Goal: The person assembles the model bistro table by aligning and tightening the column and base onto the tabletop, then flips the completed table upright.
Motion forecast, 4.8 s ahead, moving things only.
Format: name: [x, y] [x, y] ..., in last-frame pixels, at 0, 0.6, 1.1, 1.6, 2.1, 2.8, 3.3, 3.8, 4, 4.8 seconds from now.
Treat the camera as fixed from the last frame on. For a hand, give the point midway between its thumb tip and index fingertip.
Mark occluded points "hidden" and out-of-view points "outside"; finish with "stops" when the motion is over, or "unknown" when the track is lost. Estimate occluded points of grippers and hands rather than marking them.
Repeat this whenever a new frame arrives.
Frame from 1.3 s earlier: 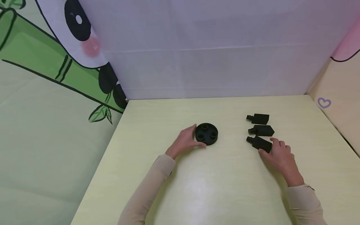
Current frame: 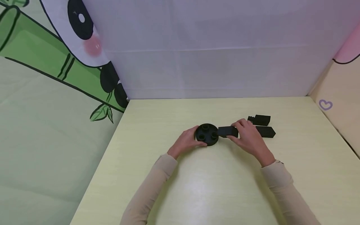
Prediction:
black square table leg with threaded tip: [226, 132] [218, 129] [219, 130] [217, 131] [217, 131] [215, 131] [213, 130] [212, 130] [212, 129] [214, 126]
right hand: [226, 133] [212, 129] [214, 129] [213, 130] [212, 131] [211, 132] [208, 129] [207, 128] [206, 128] [209, 126]

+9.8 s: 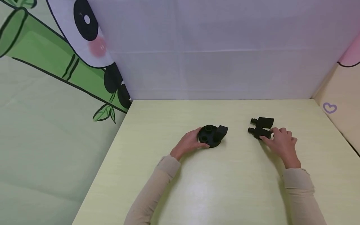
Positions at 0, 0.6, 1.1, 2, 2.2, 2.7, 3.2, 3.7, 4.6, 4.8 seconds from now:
black square table leg with threaded tip: [261, 133] [230, 116] [215, 121] [212, 122] [212, 123] [211, 123] [209, 124] [207, 124] stops
right hand: [259, 133] [227, 117] [212, 120] [206, 121] [205, 122] [207, 122] [204, 123] [203, 123] [201, 120] [201, 120]

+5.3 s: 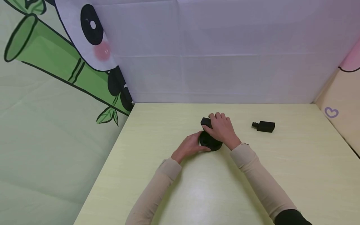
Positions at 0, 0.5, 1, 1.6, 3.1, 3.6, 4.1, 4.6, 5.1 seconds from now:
black square table leg with threaded tip: [206, 124] [208, 123] [209, 123] [210, 123] [213, 125] [213, 126] [212, 127] [211, 128] [210, 128]
right hand: [202, 122] [205, 123] [206, 123] [206, 121] [209, 124] [211, 127] [210, 128] [207, 127] [207, 127]

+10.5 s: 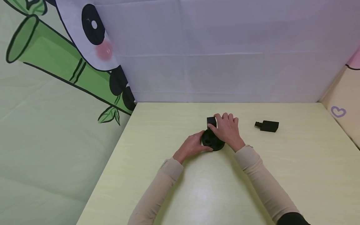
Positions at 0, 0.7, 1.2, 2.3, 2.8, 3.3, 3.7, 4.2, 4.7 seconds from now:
black square table leg with threaded tip: [268, 126] [269, 126] [248, 117] [211, 132] [212, 133] [213, 135] [212, 136] [211, 137] [209, 137]
right hand: [208, 120] [268, 124] [248, 118] [204, 131] [206, 132] [208, 134] [209, 135] [208, 137] [206, 137]

